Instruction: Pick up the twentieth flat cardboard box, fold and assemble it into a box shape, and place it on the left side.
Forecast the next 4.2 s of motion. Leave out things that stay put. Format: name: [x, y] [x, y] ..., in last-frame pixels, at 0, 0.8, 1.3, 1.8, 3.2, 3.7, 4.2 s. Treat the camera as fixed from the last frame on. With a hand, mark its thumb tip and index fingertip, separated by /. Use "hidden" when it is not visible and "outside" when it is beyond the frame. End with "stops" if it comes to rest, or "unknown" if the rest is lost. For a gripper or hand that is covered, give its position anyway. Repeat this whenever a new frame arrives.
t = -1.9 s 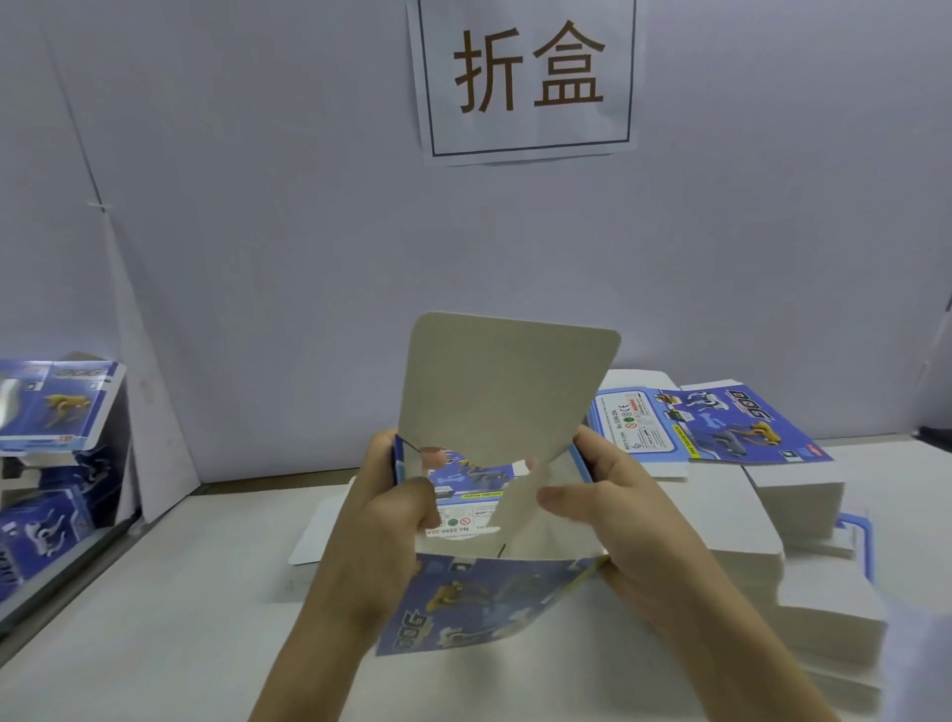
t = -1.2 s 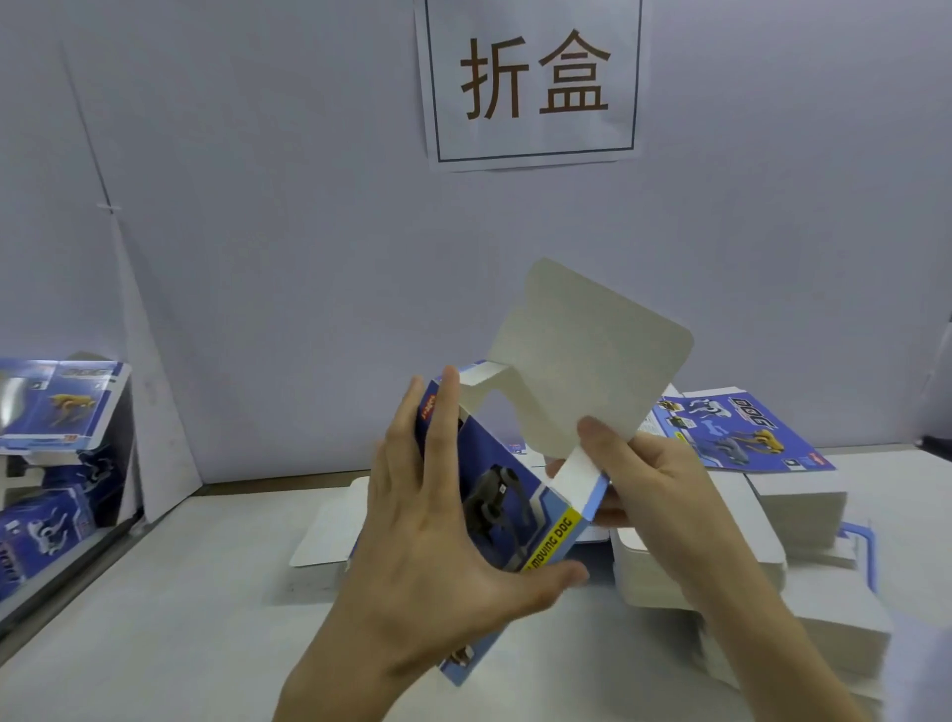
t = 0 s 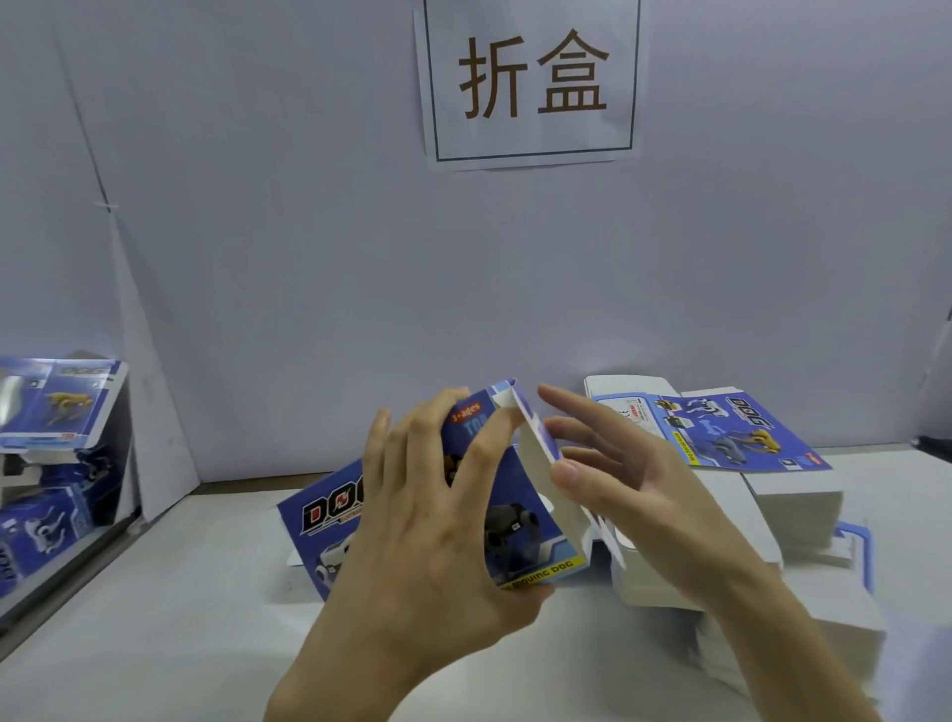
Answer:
blue robot dog toy box: [461, 506] [469, 514] [473, 516] [471, 508] hidden [511, 580] [467, 518]
left hand: [551, 579]/[503, 405] [562, 595]/[509, 408] [567, 591]/[515, 436] [558, 569]/[489, 399] unknown
right hand: [561, 477]/[538, 383] [572, 431]/[534, 427] [561, 437]/[527, 394] [520, 463]/[481, 410] unknown

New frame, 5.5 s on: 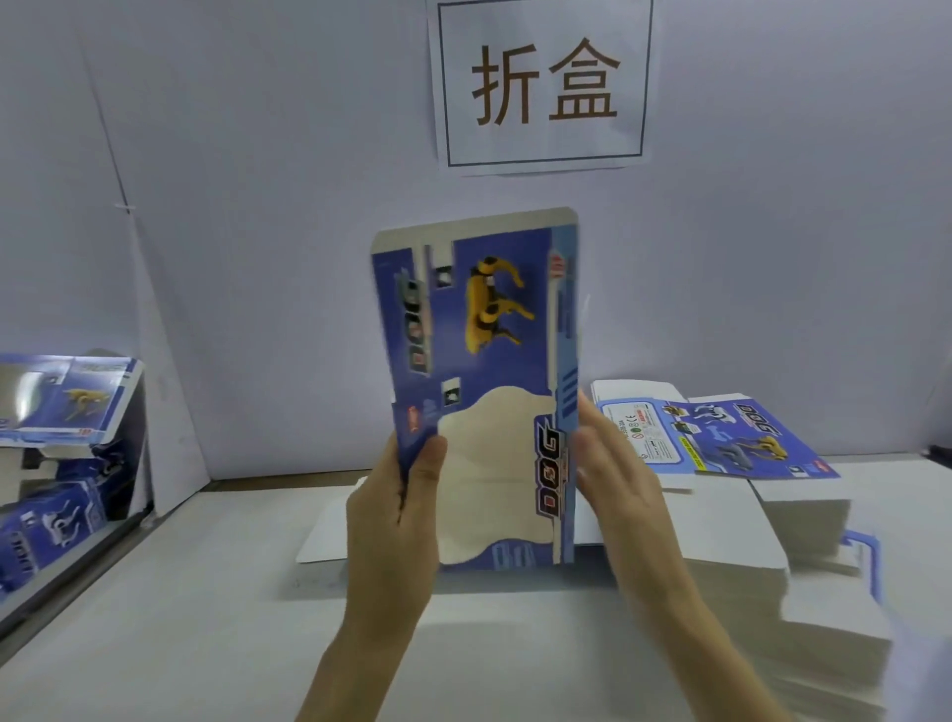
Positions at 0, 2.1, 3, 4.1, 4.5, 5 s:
blue robot dog toy box: [488, 432] [431, 418] [406, 420] [93, 339] outside outside
blue robot dog toy box: [461, 548] [461, 548] [461, 548] [461, 548] [461, 548] [440, 511]
left hand: [455, 439]/[449, 424] [391, 429]/[344, 411] [375, 436]/[295, 437] [172, 345]/[143, 350] [364, 481]/[361, 449] [441, 583]/[451, 551]
right hand: [568, 429]/[557, 385] [671, 414]/[607, 405] [635, 416]/[557, 403] [553, 466]/[518, 477] [469, 535]/[471, 500] [494, 619]/[489, 571]

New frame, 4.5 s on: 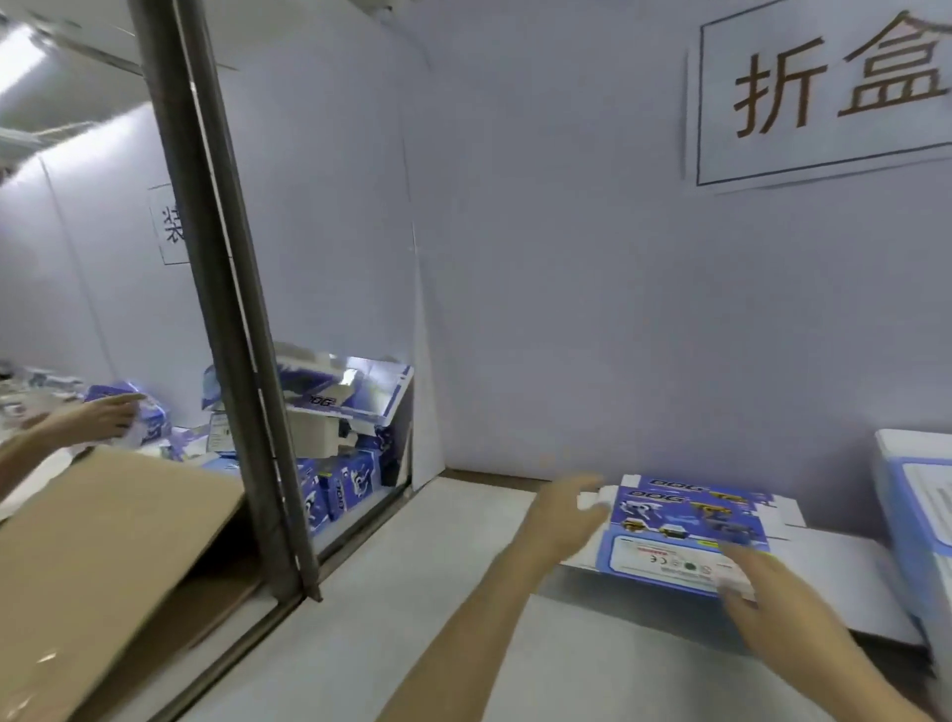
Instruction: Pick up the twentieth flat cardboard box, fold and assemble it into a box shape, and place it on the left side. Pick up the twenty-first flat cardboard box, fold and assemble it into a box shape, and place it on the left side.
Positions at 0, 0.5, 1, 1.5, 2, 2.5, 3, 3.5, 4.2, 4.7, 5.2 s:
blue robot dog toy box: [687, 539] [696, 547] [693, 403] [807, 491] [887, 530] [862, 534] [877, 534] [876, 537] [891, 538] [853, 461] [843, 509]
left hand: [599, 498]/[594, 466] [676, 622]/[689, 592] [605, 401]/[601, 405] [656, 438]/[641, 410] [794, 538]/[718, 460] [741, 513]/[676, 468] [734, 500]/[683, 466] [736, 502]/[683, 463] [748, 494]/[693, 458] outside/[738, 429] [716, 476]/[691, 427]
right hand: [716, 581]/[716, 543] [745, 685]/[742, 628] [852, 477]/[917, 410] [891, 493]/[870, 450] [915, 522]/[891, 529] [914, 520]/[858, 523] outside/[915, 507] outside/[905, 506] outside/[908, 511] [944, 478]/[842, 456] [886, 508]/[904, 437]

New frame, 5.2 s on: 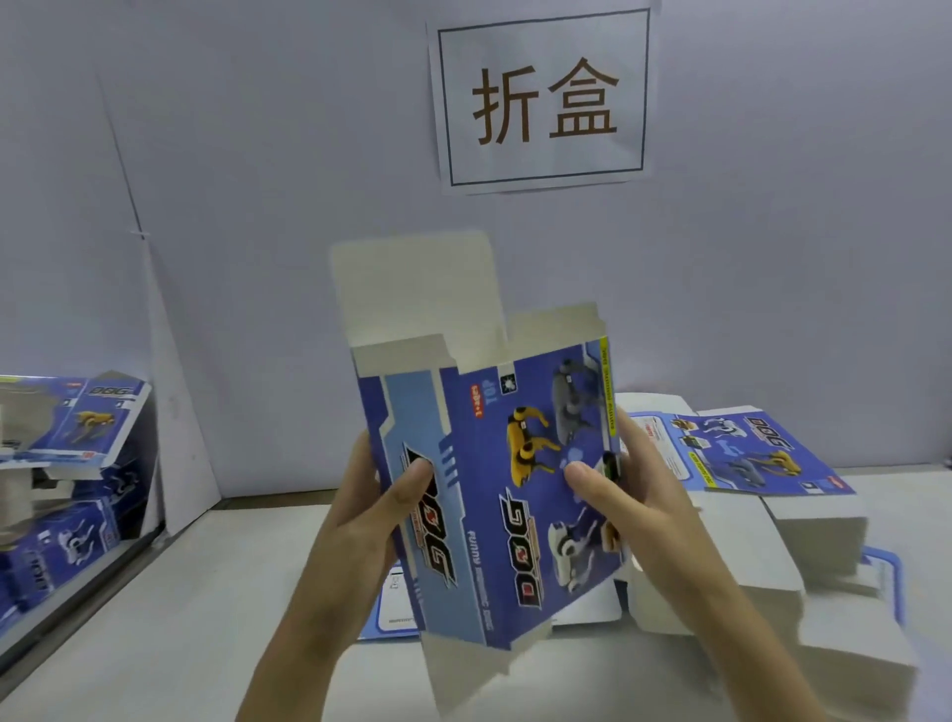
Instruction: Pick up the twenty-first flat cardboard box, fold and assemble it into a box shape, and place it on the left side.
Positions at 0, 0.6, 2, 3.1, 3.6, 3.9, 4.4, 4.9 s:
blue robot dog toy box: [491, 484] [523, 445] [524, 480] [495, 514] [490, 519] [484, 529] [483, 532] [463, 541]
left hand: [438, 463]/[421, 418] [489, 518]/[460, 394] [461, 495]/[465, 423] [582, 608]/[520, 415] [574, 612]/[534, 436] [581, 623]/[550, 448] [570, 623]/[552, 456] [566, 630]/[560, 465]
right hand: [558, 466]/[572, 403] [608, 430]/[567, 396] [575, 503]/[556, 436] [657, 416]/[658, 371] [614, 431]/[574, 429] [598, 454]/[557, 411] [599, 440]/[569, 422] [606, 443]/[563, 461]

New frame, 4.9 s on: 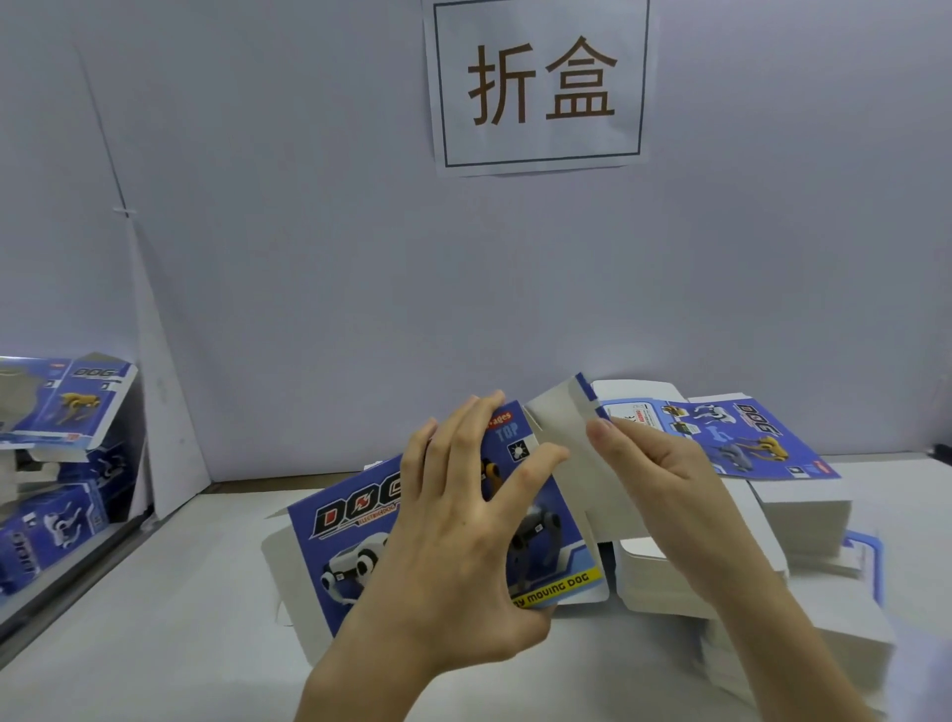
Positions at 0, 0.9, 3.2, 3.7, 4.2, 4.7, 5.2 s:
blue robot dog toy box: [454, 521] [478, 504] [520, 582] [507, 501] [497, 442] [506, 441] [520, 426]
left hand: [555, 609]/[552, 447] [570, 573]/[530, 430] [438, 475]/[443, 454] unknown
right hand: [598, 424]/[555, 442] [598, 450]/[554, 384] [582, 440]/[566, 430] unknown

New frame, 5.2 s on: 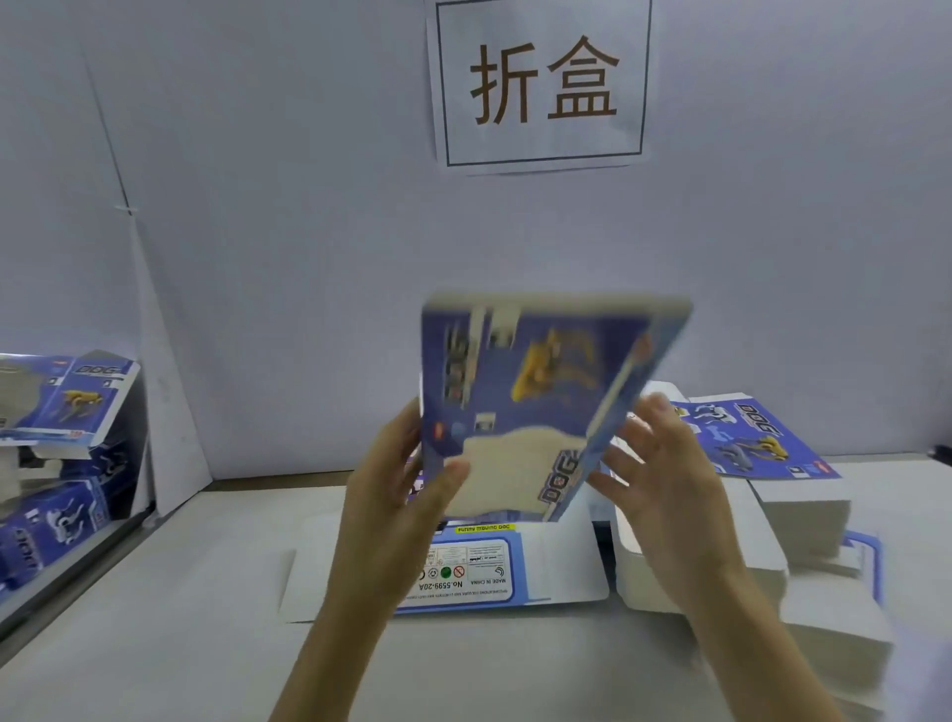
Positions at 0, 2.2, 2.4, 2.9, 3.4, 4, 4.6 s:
blue robot dog toy box: [521, 424] hidden hidden [476, 424] [475, 420] [469, 424] [468, 448]

